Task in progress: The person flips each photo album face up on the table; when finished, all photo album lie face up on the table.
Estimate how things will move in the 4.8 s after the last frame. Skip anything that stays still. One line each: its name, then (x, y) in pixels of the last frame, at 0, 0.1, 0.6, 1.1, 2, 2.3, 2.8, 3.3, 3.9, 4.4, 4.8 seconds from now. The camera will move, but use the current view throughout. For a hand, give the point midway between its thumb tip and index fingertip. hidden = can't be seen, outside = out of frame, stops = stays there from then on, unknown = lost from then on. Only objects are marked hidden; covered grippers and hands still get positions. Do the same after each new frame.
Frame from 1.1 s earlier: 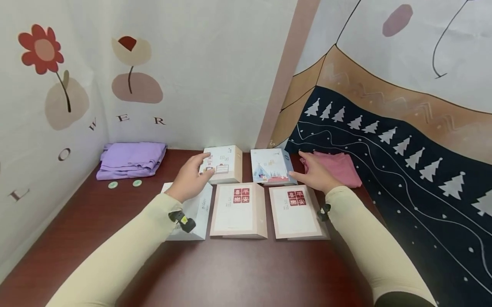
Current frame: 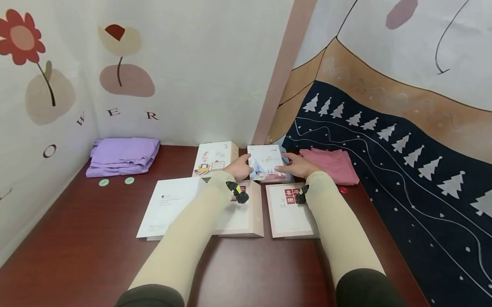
white photo album with blue illustration: (268, 164) (269, 163) (267, 162) (267, 162) (269, 160) (268, 158) (267, 152) (272, 151) (280, 158) (276, 159) (271, 160)
left hand: (244, 160) (245, 161) (243, 160) (244, 159) (248, 159) (249, 155) (250, 143) (247, 143) (212, 143) (196, 145) (191, 147)
right hand: (273, 160) (274, 160) (270, 161) (273, 160) (274, 160) (273, 156) (257, 150) (269, 143) (286, 154) (284, 156) (282, 156)

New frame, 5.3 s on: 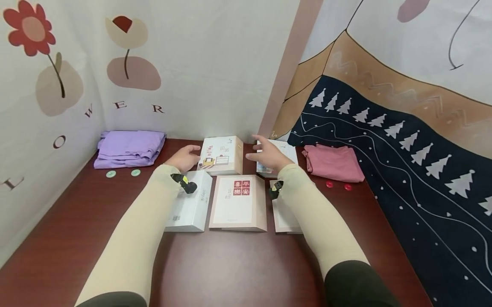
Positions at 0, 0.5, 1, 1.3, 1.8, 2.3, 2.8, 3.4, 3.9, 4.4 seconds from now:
white photo album with yellow illustration: (221, 155) (221, 155) (223, 154) (221, 153) (220, 152) (222, 144) (226, 150) stops
left hand: (192, 152) (194, 154) (196, 154) (197, 153) (198, 150) (201, 130) (215, 141) (201, 149) (184, 154) (153, 178)
right hand: (242, 145) (223, 152) (227, 151) (228, 152) (227, 148) (220, 143) (226, 141) (231, 149) (225, 152) (202, 178)

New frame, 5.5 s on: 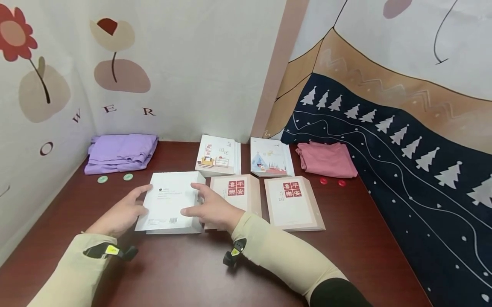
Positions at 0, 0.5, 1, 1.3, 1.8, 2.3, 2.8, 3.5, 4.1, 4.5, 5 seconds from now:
left hand: (141, 201) (136, 188) (146, 184) (156, 191) (156, 194) (148, 192) (148, 186) (200, 198) (209, 199) stops
right hand: (178, 199) (175, 198) (174, 189) (176, 186) (184, 195) (181, 196) (185, 190) (227, 181) (243, 197) stops

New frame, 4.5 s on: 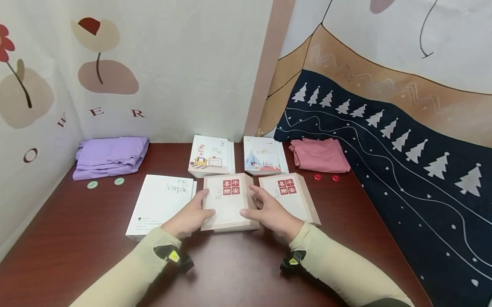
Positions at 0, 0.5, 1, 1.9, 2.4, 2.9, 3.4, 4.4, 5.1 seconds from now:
beige photo album with red characters: (229, 202) (229, 201) (228, 202) (226, 199) (227, 196) (227, 194) (229, 192) (234, 198) (228, 201)
left hand: (203, 201) (202, 199) (201, 198) (202, 191) (203, 187) (206, 184) (208, 183) (216, 197) (201, 193)
right hand: (238, 198) (239, 197) (238, 199) (232, 202) (230, 202) (228, 202) (227, 202) (241, 196) (243, 195)

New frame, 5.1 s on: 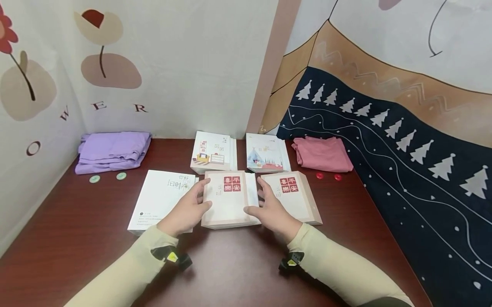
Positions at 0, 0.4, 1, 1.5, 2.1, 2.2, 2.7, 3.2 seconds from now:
left hand: (203, 189) (212, 184) (254, 197) (265, 201) (264, 199) (265, 199) (271, 194) (278, 182)
right hand: (245, 192) (265, 182) (294, 186) (295, 190) (294, 191) (294, 191) (294, 193) (290, 186)

